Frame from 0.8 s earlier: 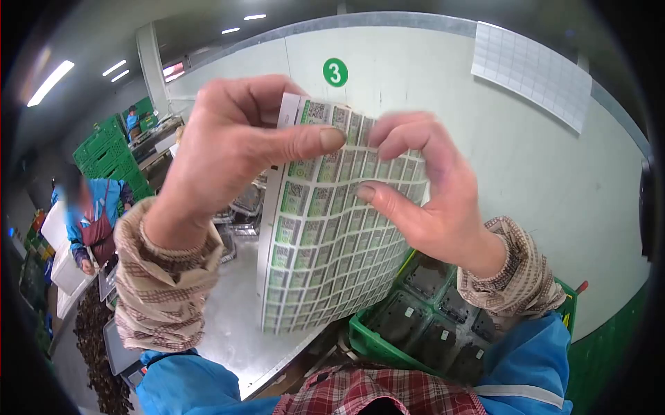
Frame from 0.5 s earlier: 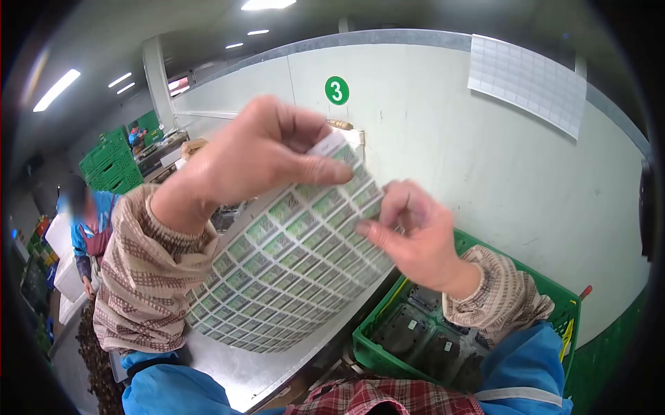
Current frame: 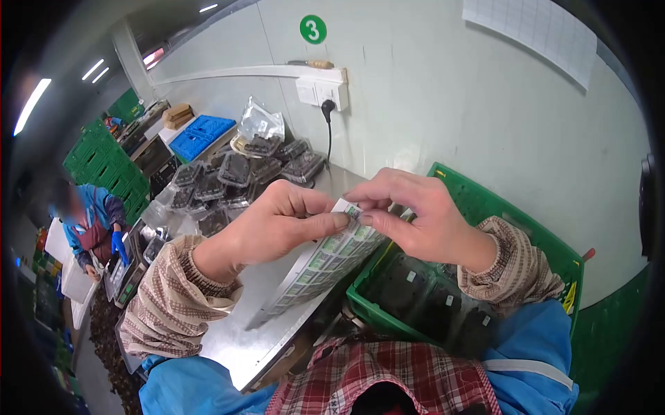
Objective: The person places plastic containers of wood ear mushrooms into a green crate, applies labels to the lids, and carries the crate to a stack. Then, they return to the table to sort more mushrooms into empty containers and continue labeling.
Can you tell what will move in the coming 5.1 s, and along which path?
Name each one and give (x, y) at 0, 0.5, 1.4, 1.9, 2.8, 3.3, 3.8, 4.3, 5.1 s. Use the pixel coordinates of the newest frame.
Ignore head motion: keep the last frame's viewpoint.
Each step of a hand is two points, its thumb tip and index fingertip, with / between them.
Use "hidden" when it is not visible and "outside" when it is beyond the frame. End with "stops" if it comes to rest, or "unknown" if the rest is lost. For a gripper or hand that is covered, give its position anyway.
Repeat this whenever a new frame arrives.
sheet of green QR labels: (317, 265) (326, 275) (433, 252) (385, 242) (402, 208) (405, 214) (395, 222) stops
small green QR label: (353, 211) (368, 221) (443, 221) hidden hidden hidden hidden hidden hidden
left hand: (345, 222)/(349, 225) (354, 218)/(358, 227) (388, 238)/(368, 252) (430, 177)/(423, 195) (405, 177)/(392, 189) (412, 171)/(400, 176) (428, 180)/(412, 187) (406, 185)/(392, 194) (438, 185)/(423, 193)
right hand: (373, 218)/(358, 199) (376, 233)/(371, 212) (444, 221)/(445, 218) (453, 197)/(454, 181) (443, 205)/(447, 194) (467, 241)/(470, 237) (440, 219)/(443, 198) (493, 228)/(495, 221) (462, 229)/(474, 205)

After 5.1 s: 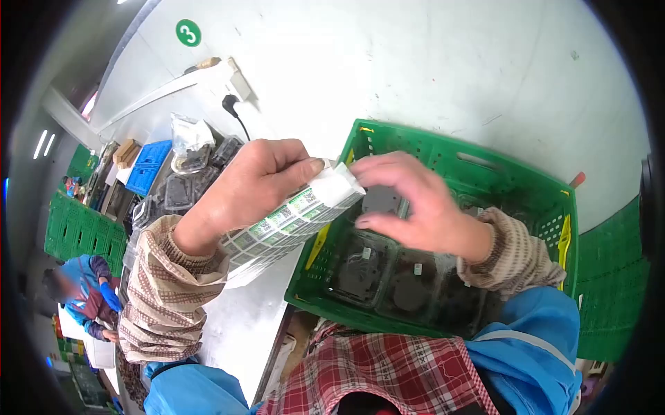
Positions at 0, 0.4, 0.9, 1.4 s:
sheet of green QR labels: (281, 228) (263, 222) (268, 232) (264, 232)
small green QR label: hidden (317, 201) (509, 207) hidden
left hand: (316, 168)/(305, 183) (276, 173)/(272, 185) (238, 172)/(236, 187) (225, 176)/(223, 188)
right hand: (370, 213)/(374, 179) (325, 215)/(317, 197) (508, 200)/(505, 195) (514, 212)/(517, 197)

